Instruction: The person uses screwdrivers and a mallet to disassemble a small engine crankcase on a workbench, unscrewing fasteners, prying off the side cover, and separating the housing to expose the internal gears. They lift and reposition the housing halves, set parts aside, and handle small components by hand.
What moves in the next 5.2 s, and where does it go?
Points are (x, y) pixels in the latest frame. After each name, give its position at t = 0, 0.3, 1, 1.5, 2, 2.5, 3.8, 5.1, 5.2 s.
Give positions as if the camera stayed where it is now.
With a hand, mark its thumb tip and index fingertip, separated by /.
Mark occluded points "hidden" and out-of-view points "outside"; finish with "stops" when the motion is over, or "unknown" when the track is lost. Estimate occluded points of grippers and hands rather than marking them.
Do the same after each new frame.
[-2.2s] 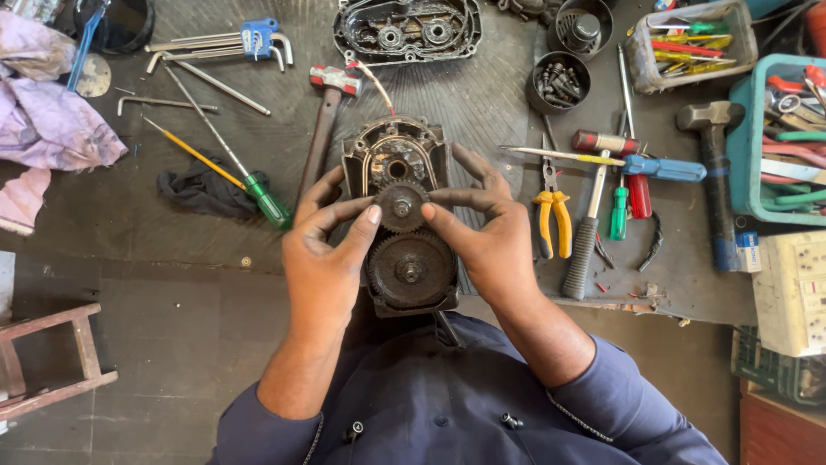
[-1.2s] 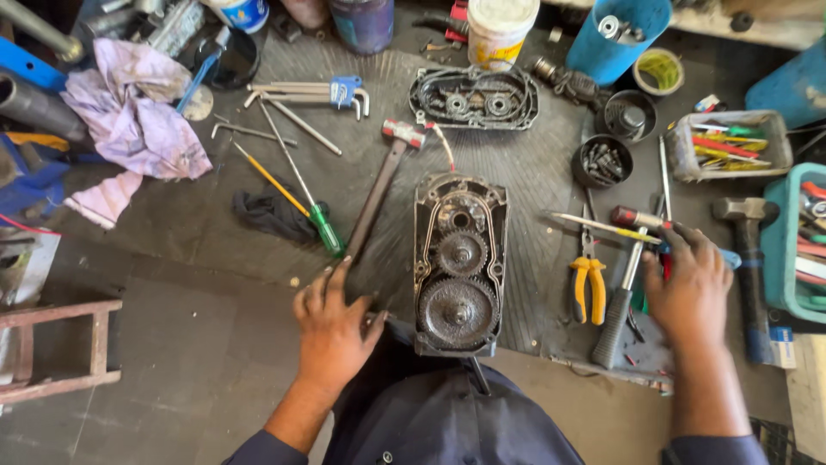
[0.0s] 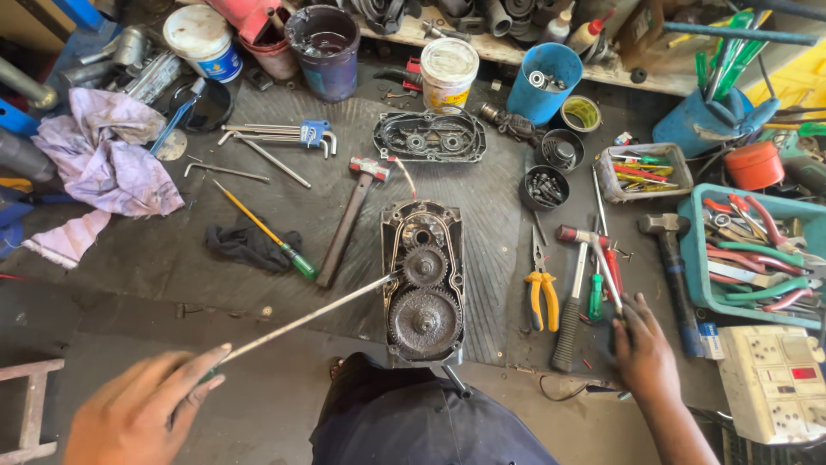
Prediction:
long green-handled screwdriver with steel shaft: (252, 345) (252, 325) (261, 321) (274, 280) (272, 288) (255, 298) (301, 318) (227, 222) (231, 226)
blue-handled flat screwdriver with yellow band: (616, 300) (576, 292) (550, 277) (544, 256) (541, 267) (531, 276) (457, 279) (570, 225) (531, 178)
left hand: (211, 386)/(220, 345) (195, 373)/(212, 329) (210, 354)/(213, 322) (240, 292)/(228, 283) (234, 306)/(224, 295) (228, 311)/(215, 299) (280, 336)/(265, 328) (231, 301)/(214, 269) (226, 307)/(204, 276)
right hand: (610, 316)/(617, 295) (603, 314)/(586, 281) (578, 299)/(551, 268) (563, 269)/(552, 246) (558, 281)/(549, 262) (548, 290)/(538, 270) (426, 301)/(453, 245) (526, 260)/(552, 227) (501, 200)/(529, 176)

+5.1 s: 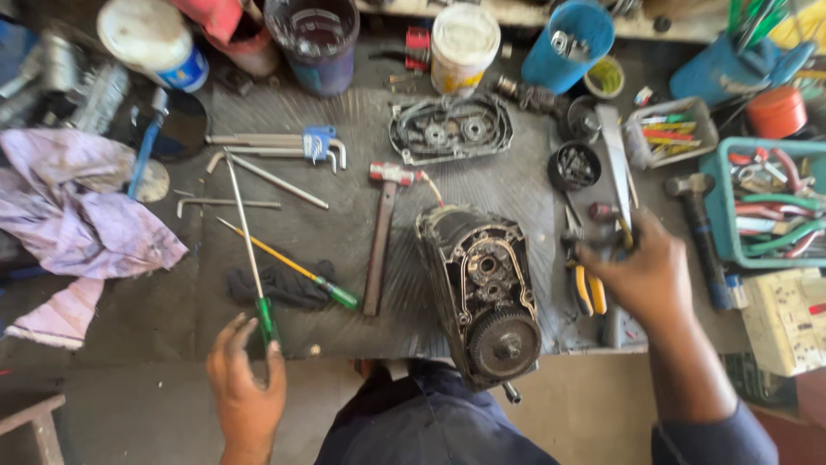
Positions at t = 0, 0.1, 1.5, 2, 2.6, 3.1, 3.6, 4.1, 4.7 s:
metal crankcase housing with large gear and connecting rod: (481, 294) (481, 294) (481, 294) (482, 294) (481, 299) (481, 292) (505, 320) (502, 280) (416, 294)
blue-handled flat screwdriver with yellow band: (625, 213) (577, 165) (429, 328) (187, 296) (174, 279) stops
left hand: (274, 345)/(250, 318) (270, 352)/(241, 328) (379, 451)/(396, 361) (188, 349)/(160, 329) (246, 354)/(238, 334) (357, 369)/(358, 340) (458, 321)/(585, 282) (461, 325)/(519, 202) (374, 345)/(318, 233)
right hand: (581, 254)/(605, 217) (550, 194)/(578, 165) (517, 383)/(564, 312) (482, 373)/(548, 325) (473, 393)/(519, 339) (452, 386)/(574, 354) (479, 370)/(574, 335) (548, 348)/(578, 238) (501, 345)/(522, 244)

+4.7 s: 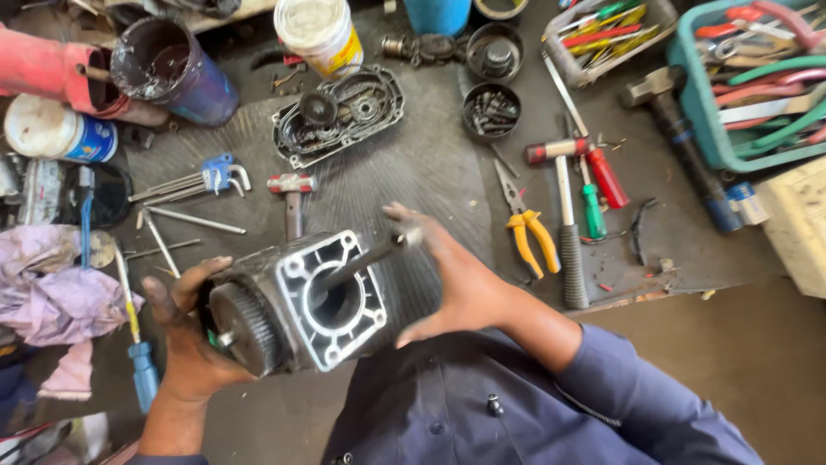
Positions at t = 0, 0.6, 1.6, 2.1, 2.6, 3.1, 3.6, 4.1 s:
metal crankcase housing with large gear and connecting rod: (294, 307) (289, 346) (345, 336) (339, 335) (341, 326) (344, 323) (343, 331) (315, 332)
left hand: (284, 361)/(145, 279) (276, 371)/(230, 298) (315, 399)/(270, 331) (301, 402)/(267, 324) (296, 375)/(260, 313) (311, 376)/(275, 306) (289, 368)/(294, 310) (292, 321)/(313, 336)
right hand: (407, 338)/(400, 226) (346, 379)/(286, 281) (393, 390)/(353, 289) (392, 390)/(351, 287) (390, 378)/(350, 267) (395, 371)/(359, 261) (402, 387)/(362, 278) (285, 357)/(256, 325)

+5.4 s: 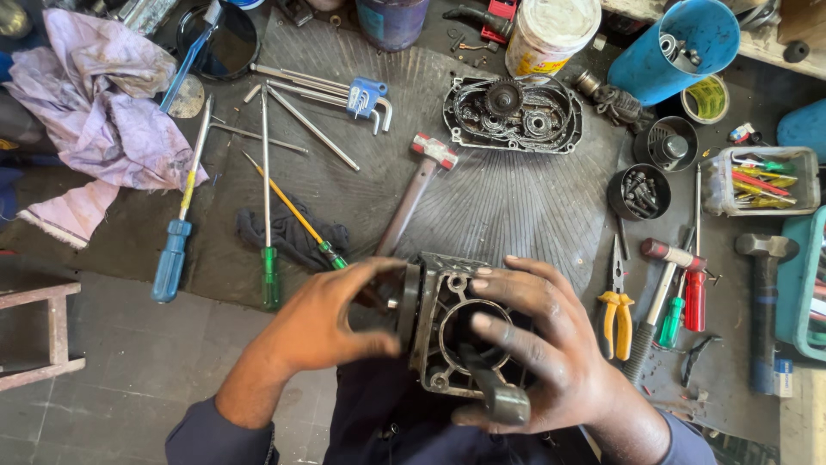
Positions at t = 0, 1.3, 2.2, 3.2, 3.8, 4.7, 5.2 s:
metal crankcase housing with large gear and connecting rod: (467, 325) (466, 323) (486, 253) (487, 251) (481, 283) (465, 331) (463, 339)
left hand: (394, 353)/(397, 273) (391, 362)/(402, 256) (417, 258)/(411, 217) (411, 279)/(436, 196) (372, 295)/(388, 224) (364, 292)/(385, 275) (389, 314)/(400, 342)
right hand: (459, 420)/(476, 319) (465, 398)/(488, 294) (481, 305)/(550, 152) (496, 270)/(570, 134) (474, 357)/(582, 217) (447, 408)/(564, 299) (449, 418)/(558, 306)

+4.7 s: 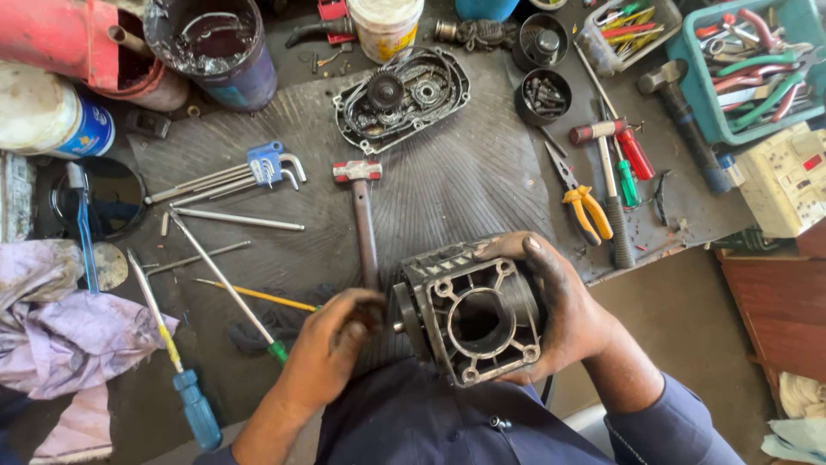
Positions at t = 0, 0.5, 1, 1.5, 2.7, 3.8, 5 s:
left hand: (373, 325)/(380, 297) (404, 326)/(427, 347) (354, 336)/(353, 275) (399, 329)/(419, 328) (398, 341)/(413, 343) (331, 311)/(354, 343) (425, 381)/(382, 283)

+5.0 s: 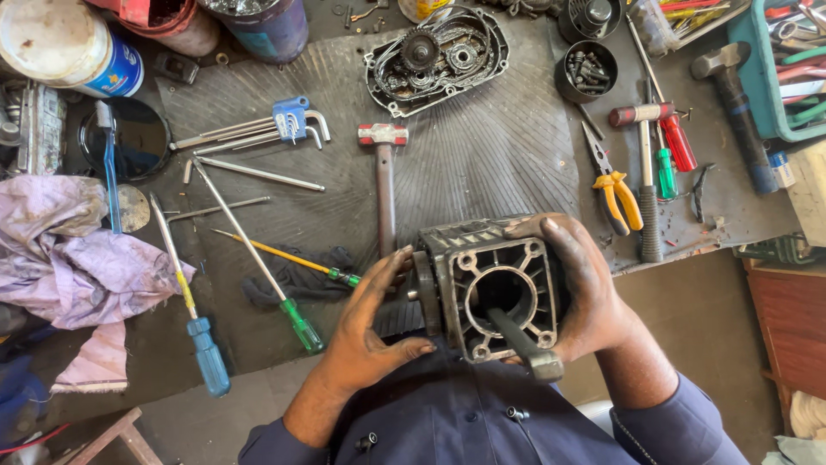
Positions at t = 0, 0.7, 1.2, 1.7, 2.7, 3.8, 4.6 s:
metal crankcase housing with large gear and connecting rod: (490, 287) (513, 285) (595, 269) (598, 271) (518, 261) (544, 249) (544, 249)
black rag: (294, 276) (294, 276) (294, 276) (294, 276) (294, 276) (314, 270) (252, 236)
left hand: (434, 353)/(400, 251) (461, 348)/(419, 252) (564, 352)/(530, 231) (535, 329)/(483, 224) (486, 330)/(445, 224) (320, 280)/(300, 260) (171, 246)/(201, 236)
right hand: (503, 353)/(546, 224) (548, 345)/(565, 232) (665, 328)/(652, 185) (730, 315)/(691, 188) (570, 274)/(586, 193) (617, 251)/(640, 213) (696, 258)/(749, 225)

